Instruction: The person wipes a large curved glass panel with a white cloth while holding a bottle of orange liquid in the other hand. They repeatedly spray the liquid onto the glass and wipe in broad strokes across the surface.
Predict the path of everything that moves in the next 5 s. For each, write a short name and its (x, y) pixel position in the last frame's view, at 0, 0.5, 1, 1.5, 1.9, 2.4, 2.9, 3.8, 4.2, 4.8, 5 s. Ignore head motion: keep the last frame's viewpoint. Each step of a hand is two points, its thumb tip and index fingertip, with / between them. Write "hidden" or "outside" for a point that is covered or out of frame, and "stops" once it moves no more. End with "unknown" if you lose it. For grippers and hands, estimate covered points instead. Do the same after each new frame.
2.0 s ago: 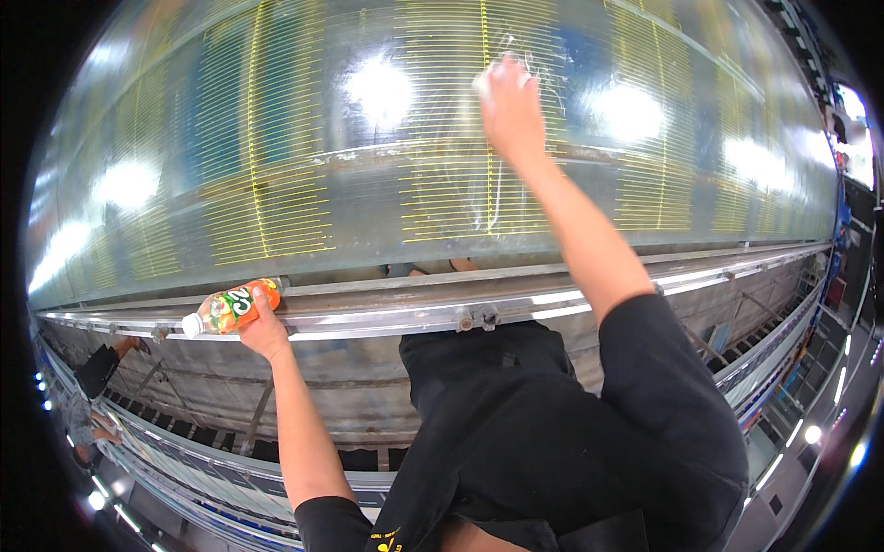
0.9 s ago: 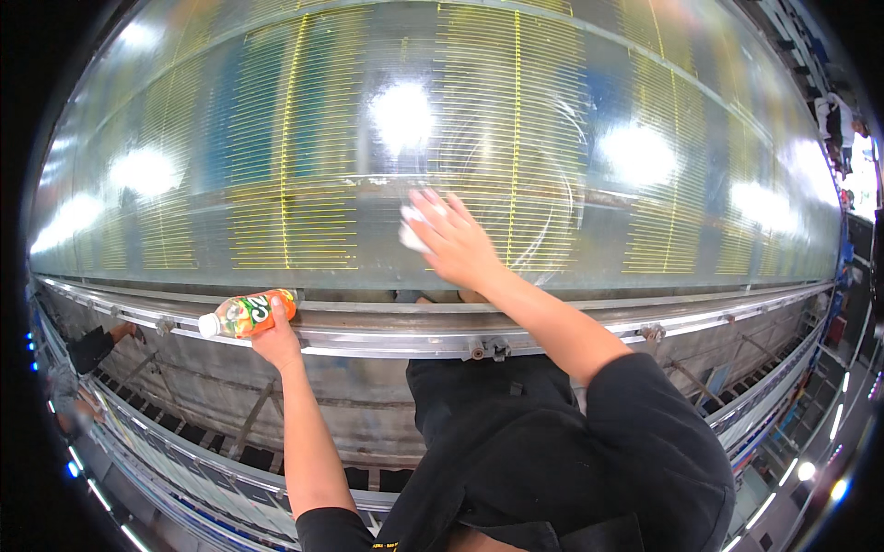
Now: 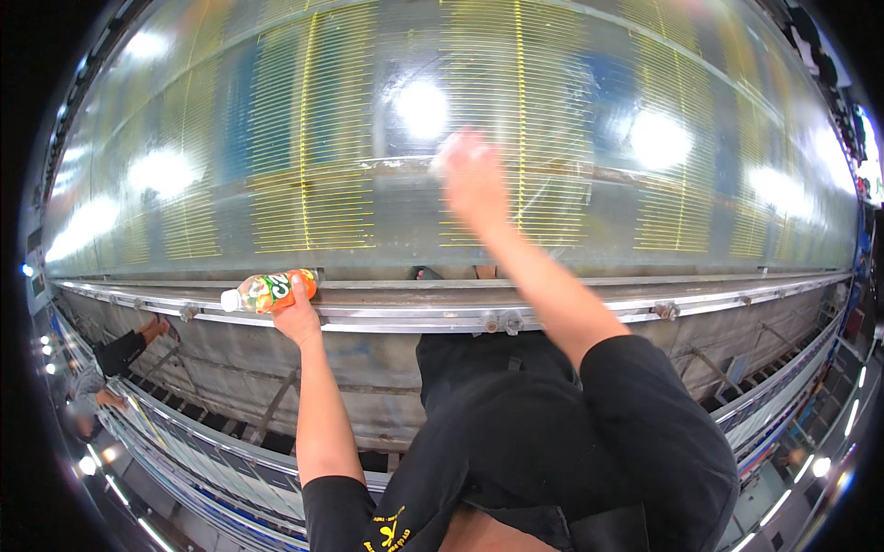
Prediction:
orange C2 plastic bottle: (272, 291) (278, 282) (246, 322) (251, 299) (272, 290) (267, 294) (276, 293) (282, 298) (256, 307) (186, 297) (186, 287)
white cloth: (453, 157) (532, 201) (446, 210) (511, 185) (506, 140) (450, 211) (545, 139) (601, 145) (458, 123) (353, 212) (341, 200)
left hand: (294, 273)/(284, 278) (300, 270)/(291, 272) (266, 319)/(251, 300) (274, 292)/(257, 277) (294, 280)/(291, 274) (291, 281)/(290, 277) (301, 282)/(294, 276) (304, 286)/(298, 280) (280, 298)/(270, 290) (201, 288)/(187, 281) (199, 281)/(191, 275)
right hand: (470, 170)/(472, 141) (517, 210)/(541, 191) (454, 220)/(480, 202) (480, 193)/(509, 175) (477, 161)/(493, 134) (452, 229)/(467, 203) (527, 150)/(551, 136) (587, 145)/(603, 130) (462, 135)/(470, 110) (349, 221)/(358, 195) (336, 200)/(347, 175)

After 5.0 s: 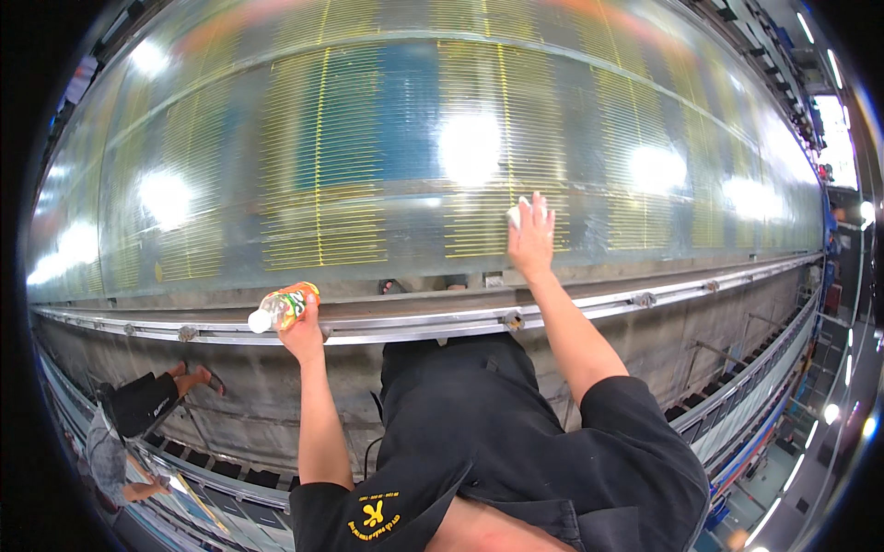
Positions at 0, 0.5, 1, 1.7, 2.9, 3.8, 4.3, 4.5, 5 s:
orange C2 plastic bottle: (285, 306) (272, 324) (271, 324) (269, 313) (266, 320) (280, 314) (279, 318) (280, 321) (274, 317)
white cloth: (524, 214) (495, 224) (506, 169) (483, 105) (505, 147) (538, 138) (466, 142) (560, 123) (561, 109)
left hand: (311, 298)/(291, 292) (293, 308)/(284, 308) (293, 306)/(283, 310) (292, 298)/(284, 303) (291, 303)/(281, 308) (304, 298)/(292, 302) (305, 304)/(291, 307) (302, 302)/(287, 305) (299, 298)/(281, 300)
right hand: (518, 214)/(532, 193) (496, 226)/(490, 201) (499, 176)/(496, 154) (483, 113)/(492, 94) (505, 154)/(511, 128) (515, 155)/(521, 132) (470, 150)/(471, 129) (537, 123)/(548, 108) (544, 119)/(552, 103)

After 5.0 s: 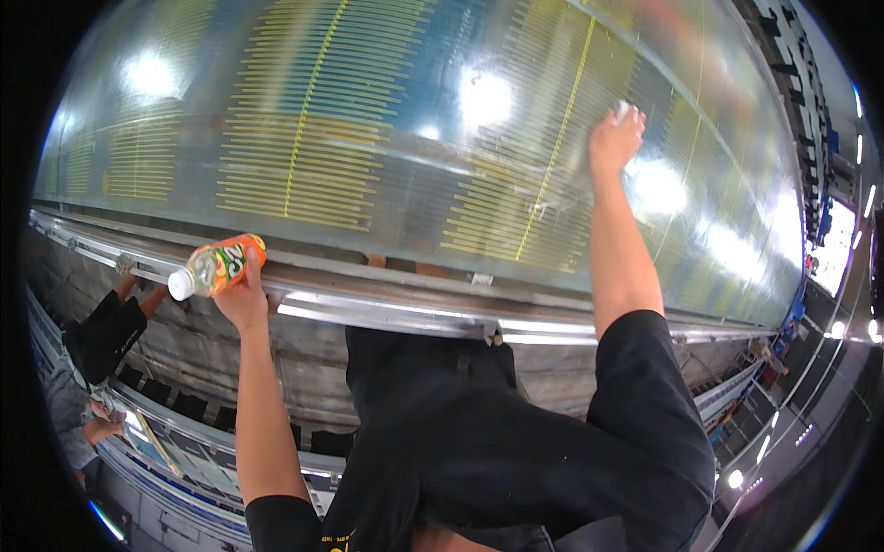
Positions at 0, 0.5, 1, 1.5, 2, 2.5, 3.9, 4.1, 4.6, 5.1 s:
orange C2 plastic bottle: (218, 266) (212, 257) (212, 262) (210, 262) (221, 268) (181, 274) (111, 247) (114, 254) (113, 251) (113, 245)
white cloth: (623, 113) (586, 154) (519, 222) (471, 146) (540, 67) (589, 229) (359, 5) (254, 77) (265, 15) (244, 40)
left hand: (250, 247)/(229, 243) (245, 243)/(232, 245) (245, 246)/(233, 249) (240, 249)/(230, 251) (249, 254)/(234, 252) (206, 261)/(188, 250) (124, 235)/(126, 238) (127, 239)/(127, 240) (128, 234)/(128, 237) (125, 231)/(125, 231)
right hand: (600, 115)/(615, 102) (558, 167)/(578, 145) (520, 217)/(535, 187) (464, 163)/(476, 127) (521, 72)/(544, 54) (575, 222)/(598, 214) (335, 24)/(362, 2) (243, 90)/(255, 58) (259, 19)/outside (237, 57)/(251, 25)

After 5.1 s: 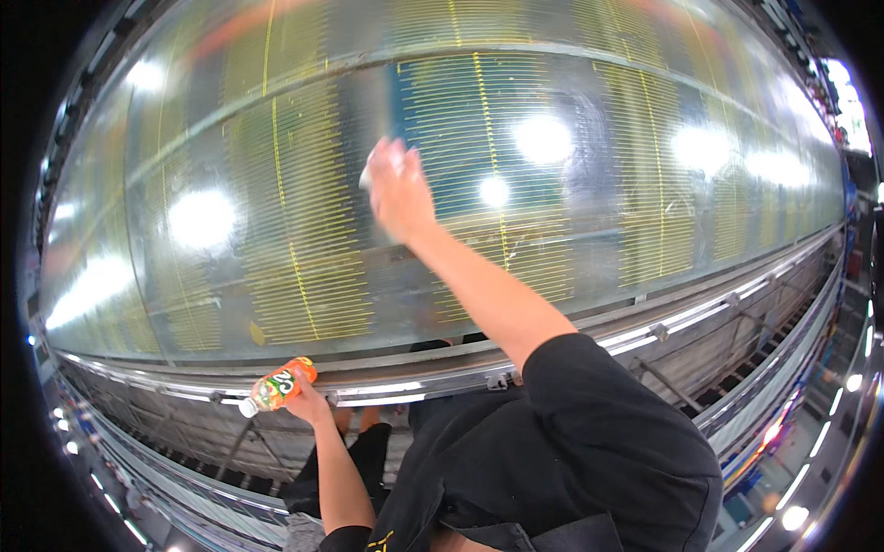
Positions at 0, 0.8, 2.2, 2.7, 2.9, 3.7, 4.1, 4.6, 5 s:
white cloth: (380, 170) (495, 120) (474, 206) (589, 226) (472, 278) (449, 296) (423, 286) (442, 298) (460, 118)
right hand: (380, 187)/(380, 154) (489, 126)/(499, 98) (476, 219)/(470, 198) (579, 228)/(585, 228) (469, 283)/(474, 280) (447, 302)/(449, 298) (422, 291)/(422, 288) (442, 308)/(441, 301) (457, 124)/(463, 111)

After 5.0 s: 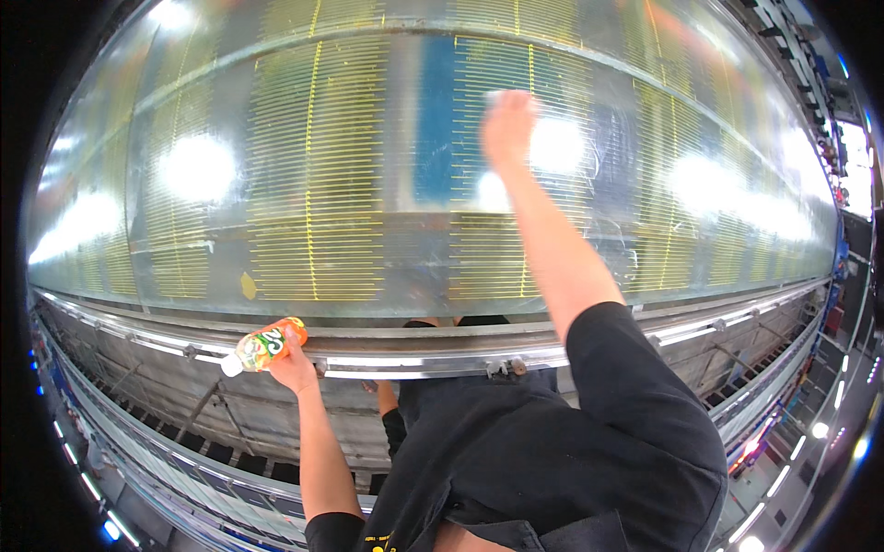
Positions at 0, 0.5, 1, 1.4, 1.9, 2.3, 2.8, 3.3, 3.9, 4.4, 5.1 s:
orange C2 plastic bottle: (267, 345) (264, 343) (263, 334) (270, 332) (249, 373) (264, 397) (269, 400) (271, 407) (290, 432) (296, 423) (229, 395)
white cloth: (500, 103) (578, 173) (616, 252) (445, 272) (654, 277) (585, 221) (525, 237) (448, 257) (397, 288) (463, 112) (642, 244)
left hand: (287, 328)/(278, 328) (286, 329)/(282, 330) (285, 322)/(277, 324) (292, 323)/(294, 315) (261, 360)/(255, 347) (273, 382)/(268, 369) (281, 385)/(271, 374) (285, 390)/(277, 380) (299, 415)/(293, 414) (307, 406)/(301, 403) (239, 379)/(235, 373)
right hand: (496, 108)/(503, 97) (557, 176)/(565, 165) (611, 258)/(623, 246) (451, 281)/(450, 260) (646, 274)/(657, 270) (581, 235)/(589, 214) (525, 258)/(532, 234) (458, 270)/(454, 252) (410, 300)/(395, 281) (472, 124)/(462, 108) (632, 246)/(644, 239)

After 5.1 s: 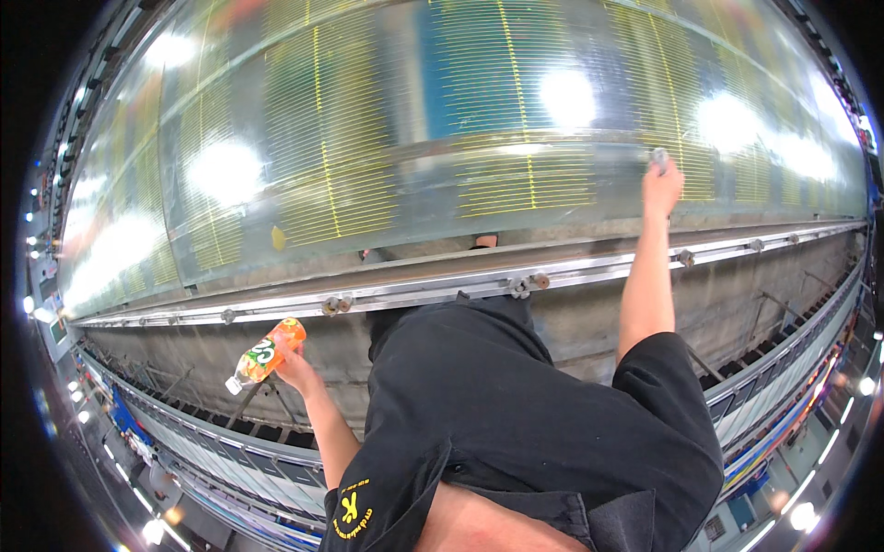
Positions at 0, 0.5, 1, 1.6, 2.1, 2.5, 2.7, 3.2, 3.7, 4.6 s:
orange C2 plastic bottle: (267, 355) (200, 308) (246, 270) (277, 264) (199, 297) (203, 313) (204, 309) (212, 312) (212, 304) (210, 301)
white cloth: (660, 160) (308, 222) (423, 221) (410, 221) (340, 101) (363, 117) (297, 135) (289, 115) (296, 125) (359, 93)
left hand: (275, 337)/(273, 334) (211, 293)/(211, 289) (252, 291)/(250, 271) (275, 288)/(273, 271) (213, 302)/(205, 293) (214, 300)/(205, 298) (217, 297)/(207, 295) (224, 296)/(212, 296) (222, 292)/(220, 293) (220, 287)/(219, 293)
right hand: (651, 163)/(661, 155) (304, 227)/(313, 197) (428, 206)/(440, 202) (403, 211)/(419, 209) (325, 108)/(334, 85) (353, 135)/(355, 114) (293, 145)/(296, 126) (283, 125)/(290, 108) (293, 133)/(295, 109) (350, 100)/(353, 77)

